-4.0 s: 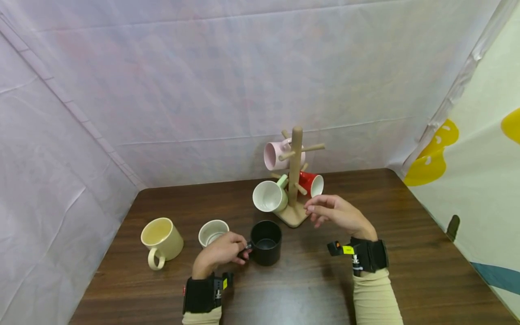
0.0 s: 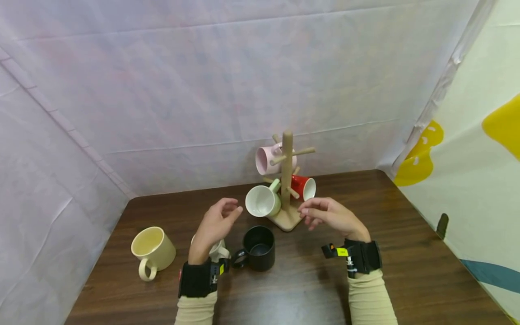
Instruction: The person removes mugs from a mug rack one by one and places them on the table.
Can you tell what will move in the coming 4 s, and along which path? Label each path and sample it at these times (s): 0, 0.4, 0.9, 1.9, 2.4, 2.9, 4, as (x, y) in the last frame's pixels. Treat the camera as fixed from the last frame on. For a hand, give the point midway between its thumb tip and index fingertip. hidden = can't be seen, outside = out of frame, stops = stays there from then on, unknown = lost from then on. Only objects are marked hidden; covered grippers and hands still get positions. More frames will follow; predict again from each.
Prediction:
left hand: (238, 204) (244, 199) (252, 197) (264, 193) stops

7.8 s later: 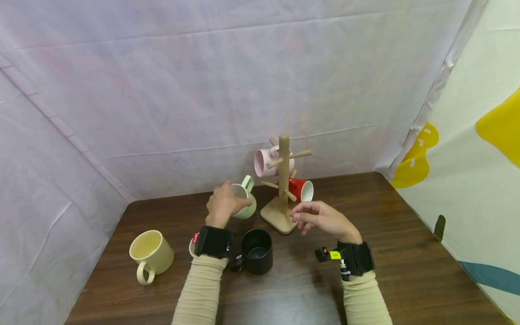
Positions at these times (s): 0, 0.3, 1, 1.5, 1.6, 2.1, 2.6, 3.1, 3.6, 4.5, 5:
light green ribbed mug: (243, 201) (241, 202) (240, 203) (244, 203) (243, 203) (249, 206) (255, 209) (256, 210) (258, 214) (260, 218) (259, 220)
left hand: (240, 193) (239, 193) (239, 194) (241, 194) (241, 195) (247, 198) (252, 201) (255, 204) (258, 207) (261, 211) (260, 213)

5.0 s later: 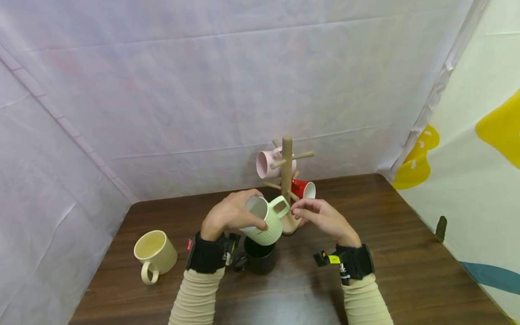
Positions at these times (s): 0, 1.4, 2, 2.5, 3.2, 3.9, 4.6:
light green ribbed mug: (263, 220) (271, 226) (275, 229) (277, 228) (282, 225) (285, 224) (296, 216)
left hand: (264, 213) (273, 219) (277, 222) (280, 219) (281, 213) (280, 215) (270, 221)
right hand: (290, 211) (286, 208) (291, 216) (296, 214) (301, 211) (307, 211) (322, 209)

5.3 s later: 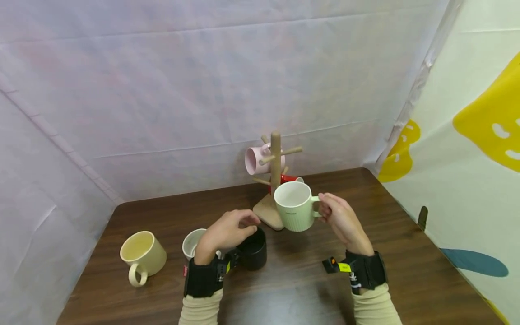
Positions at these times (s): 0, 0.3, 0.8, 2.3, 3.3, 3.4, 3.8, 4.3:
light green ribbed mug: (294, 206) (297, 206) (306, 207) (312, 216) (311, 222) stops
right hand: (321, 201) (324, 201) (331, 204) (337, 214) (335, 219) (334, 220) stops

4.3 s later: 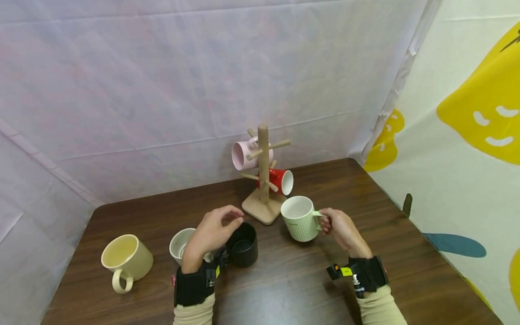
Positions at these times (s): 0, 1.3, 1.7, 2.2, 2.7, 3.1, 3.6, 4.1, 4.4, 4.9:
right hand: (321, 215) (318, 220) (317, 228) (315, 233) (311, 238) (309, 236) (314, 226) (319, 215) (319, 210) (319, 202)

